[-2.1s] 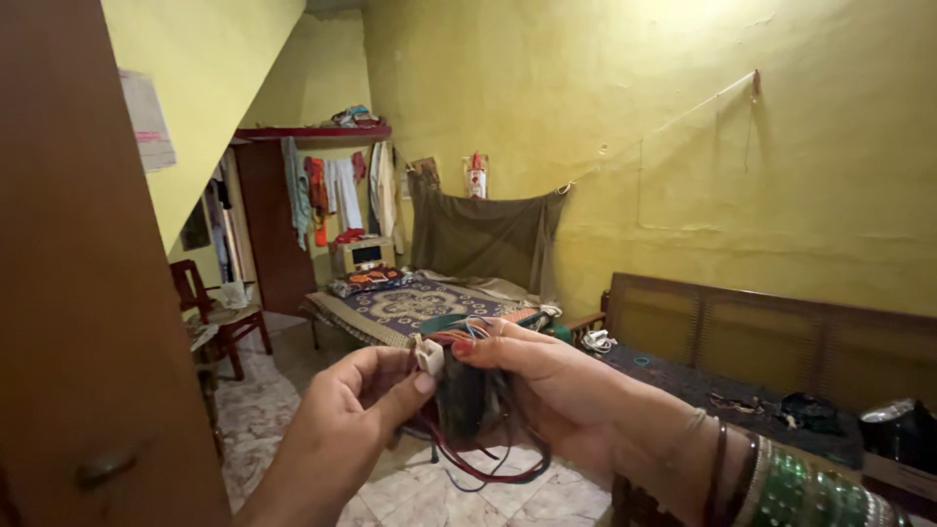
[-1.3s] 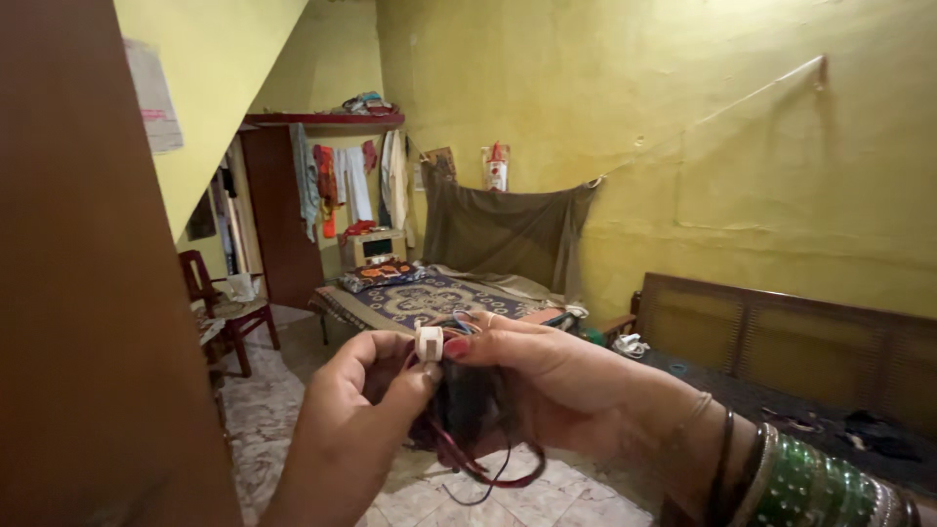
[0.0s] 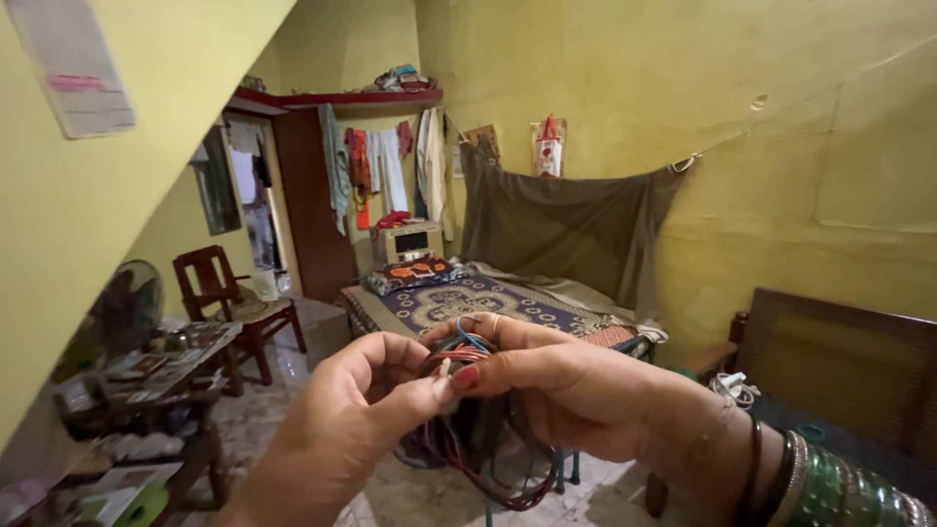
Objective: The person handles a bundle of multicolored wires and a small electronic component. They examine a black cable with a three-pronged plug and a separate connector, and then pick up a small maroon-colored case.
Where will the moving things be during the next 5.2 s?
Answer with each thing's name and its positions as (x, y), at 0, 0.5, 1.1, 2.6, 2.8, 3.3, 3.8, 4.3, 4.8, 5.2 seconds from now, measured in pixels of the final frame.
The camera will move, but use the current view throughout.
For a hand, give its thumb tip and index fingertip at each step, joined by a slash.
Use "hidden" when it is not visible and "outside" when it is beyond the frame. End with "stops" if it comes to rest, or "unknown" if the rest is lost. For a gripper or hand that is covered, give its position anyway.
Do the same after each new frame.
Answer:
black component with multicolored wires: (471, 413) (464, 314) (506, 271) (523, 247) (525, 245) (540, 242) (546, 247) (545, 233) (539, 250) (538, 253)
left hand: (440, 382)/(440, 367) (450, 302)/(454, 296) (494, 273)/(494, 259) (516, 248)/(520, 243) (518, 243)/(521, 240) (532, 235)/(529, 231) (534, 245)/(540, 236) (539, 236)/(541, 228) (531, 247)/(534, 243) (532, 254)/(531, 247)
right hand: (471, 370)/(432, 341) (457, 293)/(446, 280) (492, 252)/(486, 245) (526, 241)/(521, 232) (530, 234)/(527, 232) (542, 231)/(538, 232) (550, 232)/(547, 234) (548, 220)/(545, 222) (541, 238)/(540, 236) (540, 244)/(538, 240)

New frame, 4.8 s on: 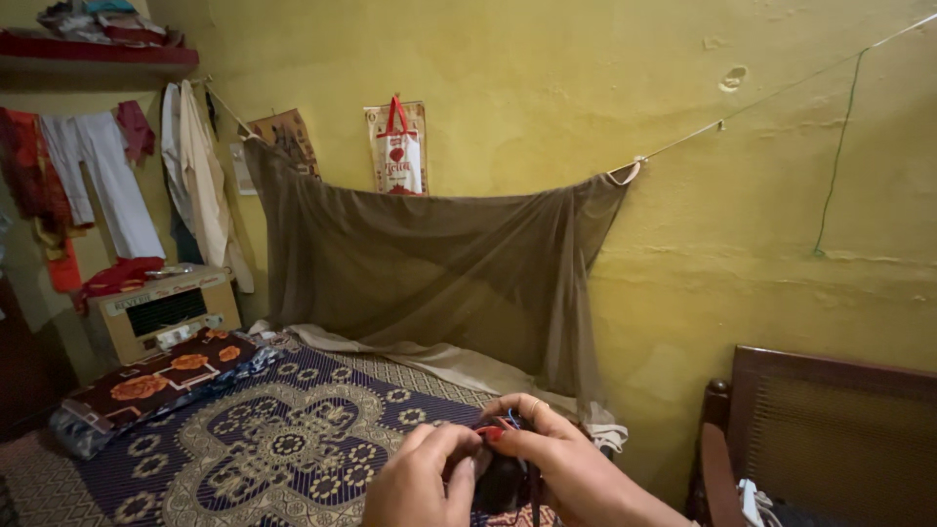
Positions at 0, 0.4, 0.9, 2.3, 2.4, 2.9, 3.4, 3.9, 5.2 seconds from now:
black component with multicolored wires: (501, 471) (491, 472) (486, 466) (458, 480) (459, 480) (456, 516) outside outside outside
left hand: (469, 464)/(474, 438) (469, 472)/(458, 439) (471, 461)/(457, 437) (464, 511)/(448, 457) (464, 509)/(449, 456) outside/(441, 470) outside outside outside
right hand: (499, 429)/(488, 414) (499, 450)/(484, 429) (484, 446)/(471, 433) (477, 439)/(464, 459) (475, 439)/(463, 458) (459, 469)/(458, 493) (474, 483)/(479, 518) outside outside

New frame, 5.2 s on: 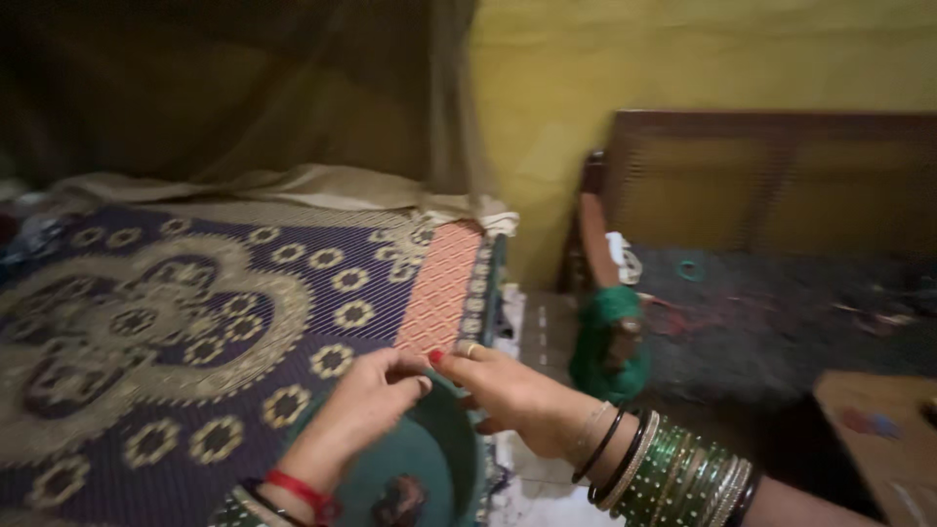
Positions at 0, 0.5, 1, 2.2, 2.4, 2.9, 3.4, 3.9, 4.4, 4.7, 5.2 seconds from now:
left hand: (425, 384)/(429, 373) (695, 374)/(693, 360) outside unknown
right hand: (440, 359)/(438, 375) (743, 355)/(691, 346) unknown

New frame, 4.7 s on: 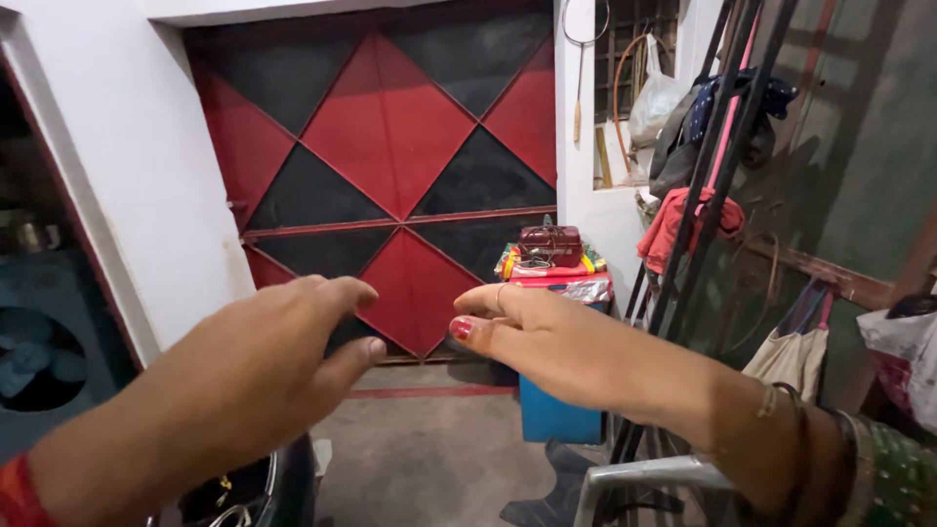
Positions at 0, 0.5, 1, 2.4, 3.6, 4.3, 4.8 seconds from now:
black power cable with plug: hidden hidden hidden (555, 247) (555, 247) (558, 246) (568, 261)
left hand: (375, 348)/(361, 302) (371, 283)/(360, 252) (480, 201)/(465, 186) (471, 184)/(467, 177) (478, 184)/(479, 183) (527, 207)/(529, 208) (541, 242)/(543, 245)
right hand: (461, 327)/(451, 314) (468, 251)/(470, 236) (559, 204)/(544, 196) (546, 188)/(548, 188) (524, 201)/(531, 201) (558, 227)/(557, 226) (560, 235)/(558, 234)

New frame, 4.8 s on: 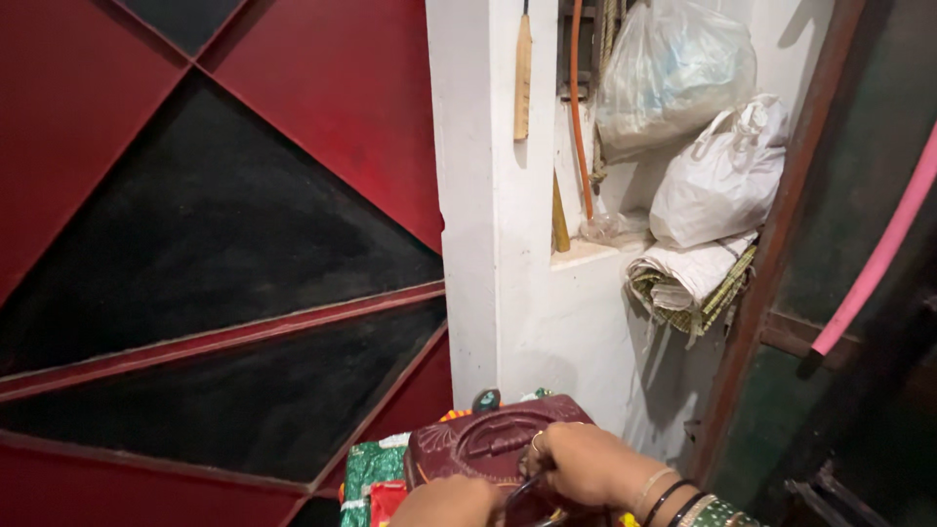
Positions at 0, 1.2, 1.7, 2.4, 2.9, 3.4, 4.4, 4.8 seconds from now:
black power cable with plug: (527, 486) (626, 227) (598, 244) (672, 198) (622, 265) (571, 307) (331, 320) (279, 386)
right hand: (551, 483)/(533, 472) (572, 206)/(561, 219) (559, 210)/(542, 220) (627, 164)/(606, 179) (561, 231)/(551, 240) (464, 285)/(465, 298) (251, 350)/(200, 369) (117, 483)/(95, 495)

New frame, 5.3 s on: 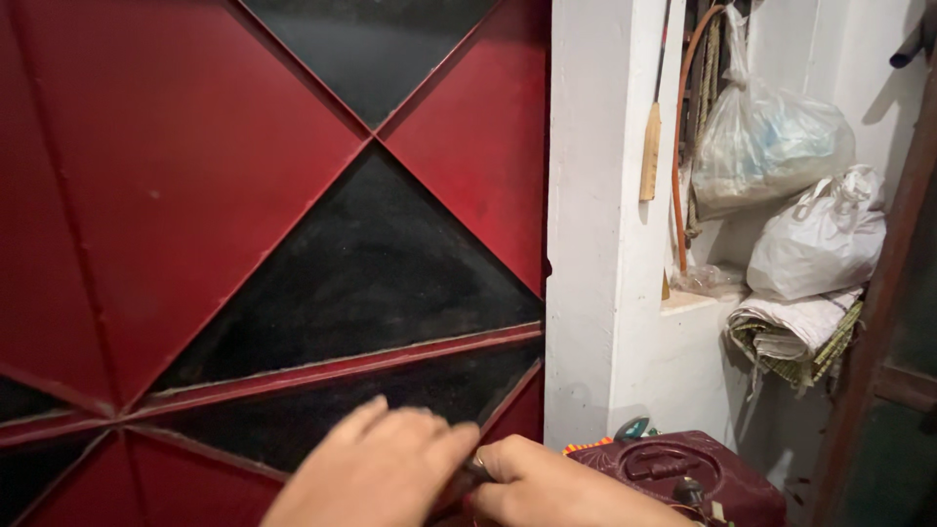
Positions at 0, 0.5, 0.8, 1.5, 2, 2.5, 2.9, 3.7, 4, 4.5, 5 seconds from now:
black power cable with plug: (468, 471) (443, 458) (421, 460) (443, 439) (456, 415) (469, 490) (439, 512) (384, 484) (408, 466) (467, 478) (455, 482)
left hand: (454, 482)/(460, 419) (466, 516)/(463, 500) (451, 496)/(451, 485) (409, 443)/(406, 426) unknown
right hand: (477, 499)/(459, 505) (456, 461)/(459, 463) (438, 450)/(441, 448) (451, 411)/(456, 435) (497, 350)/(493, 369) (474, 422)/(468, 428) (456, 478)/(458, 471) (416, 470)/(422, 461) (436, 439)/(440, 413) (472, 408)/(462, 423) (480, 404)/(478, 436)

